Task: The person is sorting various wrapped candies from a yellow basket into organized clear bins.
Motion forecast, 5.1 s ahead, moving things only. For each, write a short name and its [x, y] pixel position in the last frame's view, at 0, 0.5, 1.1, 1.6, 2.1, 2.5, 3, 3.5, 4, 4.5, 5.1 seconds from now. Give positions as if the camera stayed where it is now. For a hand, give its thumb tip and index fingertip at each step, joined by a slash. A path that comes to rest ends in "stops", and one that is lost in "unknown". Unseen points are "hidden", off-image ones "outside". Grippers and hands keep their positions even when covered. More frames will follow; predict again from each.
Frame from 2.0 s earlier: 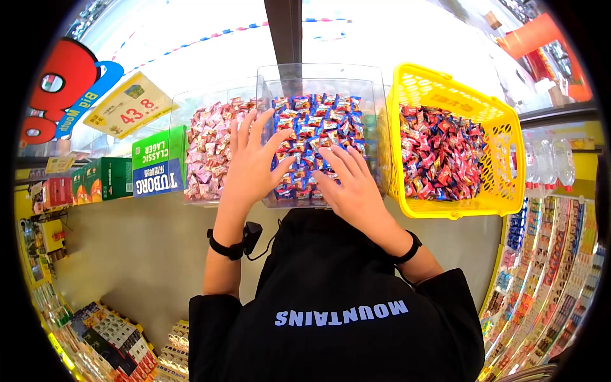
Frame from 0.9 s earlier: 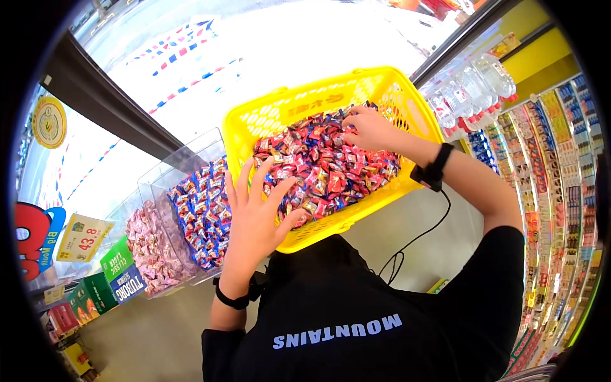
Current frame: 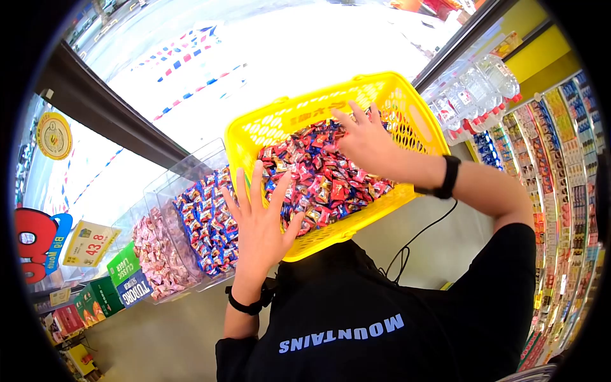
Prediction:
red and blue wrapped candy: [340, 143] [276, 244] [212, 265] [220, 256] hidden hidden hidden hidden hidden hidden hidden
blue and red wrapped candy: hidden hidden hidden hidden hidden hidden hidden hidden hidden [393, 130] [359, 191]
left hand: [298, 213]/[290, 179] [268, 244]/[268, 235] [213, 269]/[204, 263] [196, 261]/[190, 253] [201, 257]/[194, 247] [228, 245]/[216, 229] [340, 191]/[347, 152] [406, 123]/[417, 94] [376, 152]/[378, 132] [391, 146]/[394, 123] [361, 241]/[371, 198]
right hand: [349, 151]/[350, 144] [289, 243]/[281, 231] [226, 267]/[219, 258] [226, 258]/[227, 254] [229, 266]/[221, 258] [284, 258]/[267, 247] [400, 183]/[401, 163] [427, 154]/[428, 137] [424, 155]/[426, 141] [425, 156]/[424, 138] [373, 193]/[364, 178]

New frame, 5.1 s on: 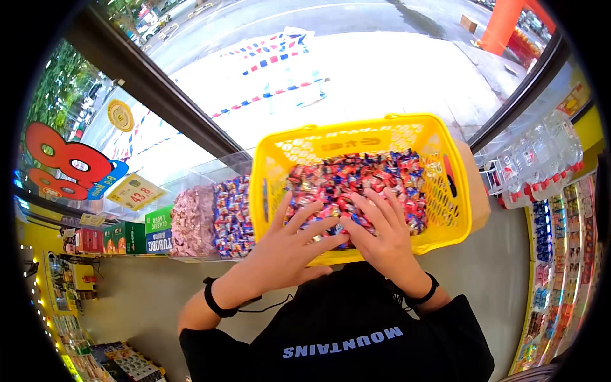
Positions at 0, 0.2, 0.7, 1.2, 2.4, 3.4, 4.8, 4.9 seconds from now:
blue and red wrapped candy: [338, 227] [274, 236] [231, 232] [234, 235] hidden hidden hidden hidden
left hand: [328, 272]/[345, 237] [270, 276]/[275, 246] [236, 247]/[233, 235] [238, 248]/[234, 239] [212, 246]/[207, 239] [225, 255]/[220, 235] [355, 239]/[349, 201] [352, 237]/[345, 201]
right hand: [354, 233]/[345, 217] [286, 243]/[280, 230] [237, 247]/[229, 237] [247, 247]/[230, 235] [243, 233]/[238, 227] [242, 233]/[238, 225] [386, 239]/[388, 206] [387, 240]/[389, 207]

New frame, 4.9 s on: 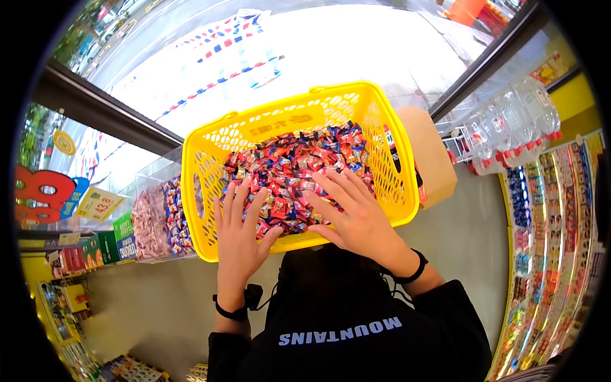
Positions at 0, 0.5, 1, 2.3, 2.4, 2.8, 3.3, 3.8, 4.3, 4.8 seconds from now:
red and blue wrapped candy: hidden hidden hidden [243, 224] [244, 223] [270, 223] [265, 242] [184, 259] [180, 246] hidden
left hand: [277, 227]/[263, 190] [233, 221]/[219, 194] [231, 223]/[224, 201] [241, 231]/[235, 221] [243, 231]/[237, 220] [265, 231]/[263, 218] [263, 250]/[257, 236] [183, 261]/[177, 258] [159, 242]/[151, 227] [161, 242]/[153, 226]
right hand: [313, 228]/[306, 193] [311, 228]/[304, 188] [295, 164]/[310, 143] [260, 262]/[247, 232] [260, 254]/[250, 231] [281, 228]/[278, 214] [278, 241]/[275, 235] [190, 262]/[186, 254] [183, 246]/[184, 242] [185, 251]/[184, 246]

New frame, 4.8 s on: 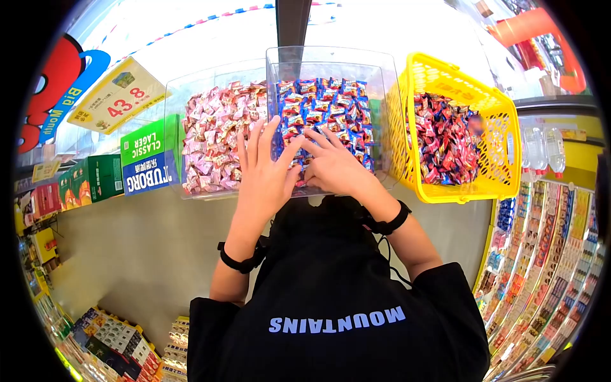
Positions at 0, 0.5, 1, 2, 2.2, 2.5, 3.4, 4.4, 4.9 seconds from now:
blue and red wrapped candy: hidden hidden hidden hidden hidden hidden [488, 174] [336, 173] hidden
left hand: [295, 167]/[300, 138] [328, 169]/[335, 138] [428, 193]/[442, 159] [512, 137]/[517, 121] [465, 137]/[461, 118] [450, 139]/[444, 117] [476, 208]/[488, 186] [327, 176]/[325, 174] [318, 162]/[335, 144]
right hand: [311, 185]/[310, 177] [360, 188]/[353, 172] [441, 188]/[451, 165] [505, 178]/[510, 169] [502, 180]/[507, 170] [500, 181]/[505, 170] [491, 184]/[495, 169] [347, 178]/[349, 168] [330, 188]/[332, 176]

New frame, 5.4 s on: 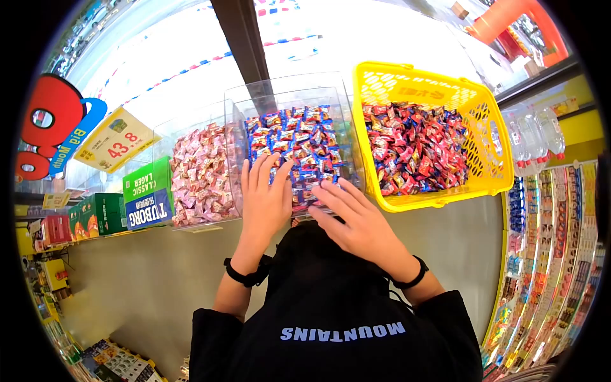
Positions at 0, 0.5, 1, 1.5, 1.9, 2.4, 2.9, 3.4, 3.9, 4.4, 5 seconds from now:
red and blue wrapped candy: hidden hidden hidden hidden [386, 121] [410, 156] [390, 181] [306, 201] hidden hidden hidden
left hand: [285, 183]/[289, 161] [377, 186]/[387, 160] [413, 178]/[416, 146] [398, 169]/[386, 124] [400, 170]/[393, 126] [407, 168]/[403, 152] [382, 191]/[382, 180] [302, 205]/[300, 195] [256, 182]/[247, 155] [255, 186]/[246, 153] [379, 197]/[386, 159]
right hand: [325, 225]/[316, 209] [414, 208]/[417, 186] [471, 189]/[472, 167] [406, 139]/[391, 123] [398, 139]/[391, 126] [438, 182]/[419, 156] [410, 214]/[397, 187] [328, 215]/[316, 193] [295, 179]/[297, 174] [290, 184]/[281, 170] [397, 213]/[409, 180]

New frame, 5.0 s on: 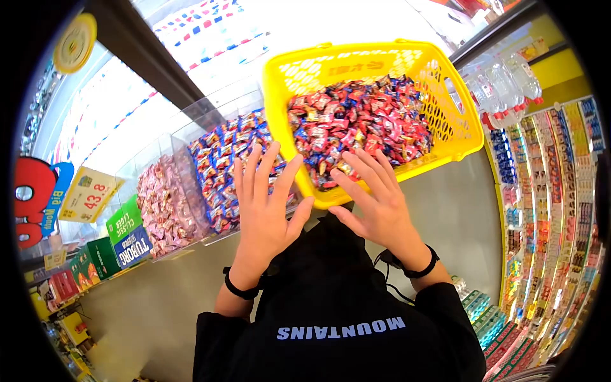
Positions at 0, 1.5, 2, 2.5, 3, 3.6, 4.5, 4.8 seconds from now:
blue and white wrapped candy: hidden hidden hidden hidden hidden [425, 140] [269, 207] [266, 188]
left hand: [307, 198]/[299, 158] [393, 116]/[393, 105] [398, 112]/[395, 97] [407, 114]/[383, 105] [444, 111]/[429, 99] [422, 180]/[416, 151] [271, 221]/[263, 206] [267, 196]/[254, 190]
right hand: [334, 208]/[334, 173] [448, 133]/[448, 114] [448, 132]/[448, 114] [446, 135]/[446, 116] [453, 129]/[455, 108] [436, 140]/[433, 128] [286, 207]/[272, 195] [296, 195]/[282, 178]

